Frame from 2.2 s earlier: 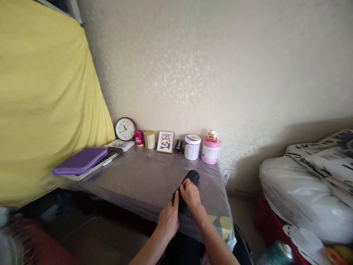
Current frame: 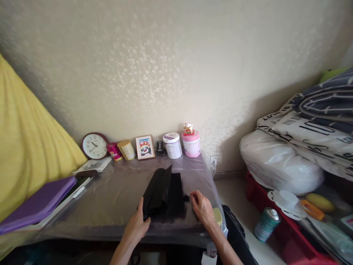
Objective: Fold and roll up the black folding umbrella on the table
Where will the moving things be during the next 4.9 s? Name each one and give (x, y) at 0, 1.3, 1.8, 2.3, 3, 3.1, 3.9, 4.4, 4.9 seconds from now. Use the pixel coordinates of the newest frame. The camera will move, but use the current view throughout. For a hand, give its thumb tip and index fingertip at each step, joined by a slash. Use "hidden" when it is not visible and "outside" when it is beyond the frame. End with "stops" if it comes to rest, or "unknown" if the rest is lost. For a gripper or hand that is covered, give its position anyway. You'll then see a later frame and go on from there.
black folding umbrella: (162, 193) (164, 178) (169, 185) (169, 188) (174, 193) (175, 193) (180, 195) stops

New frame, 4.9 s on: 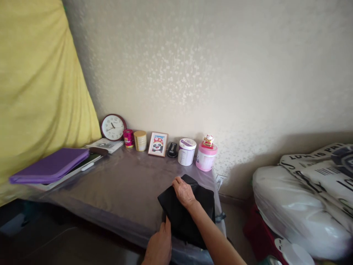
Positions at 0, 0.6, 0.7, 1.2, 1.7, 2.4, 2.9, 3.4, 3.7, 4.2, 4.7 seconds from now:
left hand: (164, 239)/(169, 214) (168, 236)/(170, 209) (169, 238)/(174, 210) (171, 237)/(174, 213) (169, 236)/(172, 214) (171, 235)/(169, 215) (170, 236)/(169, 215) (171, 234)/(168, 215) (171, 235)/(168, 216) (171, 236)/(167, 214) (172, 238)/(176, 211)
right hand: (174, 184)/(173, 185) (174, 187)/(173, 188) (175, 187)/(173, 188) (174, 198)/(173, 200) (173, 199)/(173, 200) (195, 177)/(194, 179) (212, 206)/(212, 207) unknown

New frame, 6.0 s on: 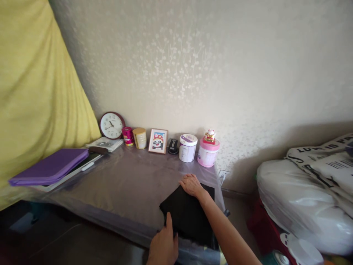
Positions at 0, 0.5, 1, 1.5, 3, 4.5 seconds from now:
left hand: (173, 233)/(168, 213) (173, 234)/(169, 214) (173, 230)/(169, 210) (173, 228)/(175, 209) (172, 228)/(170, 214) (179, 222)/(183, 206)
right hand: (180, 182)/(182, 184) (180, 185)/(179, 185) (175, 202)/(173, 206) (212, 200)/(214, 193) unknown

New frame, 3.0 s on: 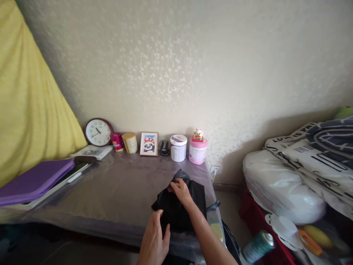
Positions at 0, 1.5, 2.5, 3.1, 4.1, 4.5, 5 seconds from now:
left hand: (167, 224)/(165, 211) (174, 217)/(176, 202) (174, 216)/(171, 203) (176, 215)/(171, 203) (174, 214)/(169, 203) (168, 216)/(171, 205) (172, 218)/(166, 210)

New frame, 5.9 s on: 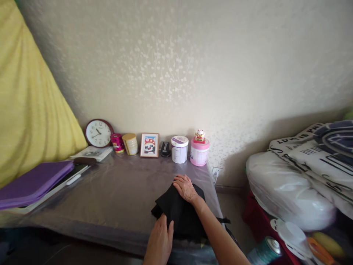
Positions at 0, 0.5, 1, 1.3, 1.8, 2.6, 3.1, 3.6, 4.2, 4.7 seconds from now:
left hand: (171, 223)/(167, 215) (176, 214)/(176, 197) (173, 227)/(168, 211) (173, 228)/(168, 211) (173, 229)/(168, 211) (174, 228)/(168, 211) (173, 231)/(168, 212) (175, 230)/(170, 218) (172, 231)/(173, 214) (172, 231)/(168, 212)
right hand: (175, 184)/(172, 184) (175, 183)/(172, 184) (175, 183)/(172, 185) (182, 175)/(180, 175) (195, 183)/(192, 178) (198, 209)/(197, 204) (178, 195)/(179, 189) (168, 197)/(171, 188) (170, 199)/(166, 196) (175, 193)/(171, 187)

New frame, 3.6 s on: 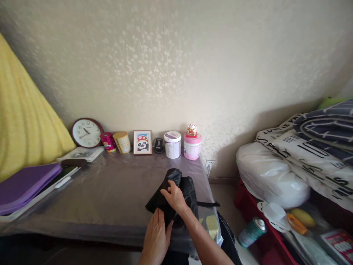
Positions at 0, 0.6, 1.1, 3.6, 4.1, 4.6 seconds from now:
black folding umbrella: (172, 197) (172, 197) (171, 196) hidden (177, 197) (180, 196)
right hand: (162, 190)/(165, 182) (164, 191)/(161, 189) (169, 186)/(166, 181) unknown

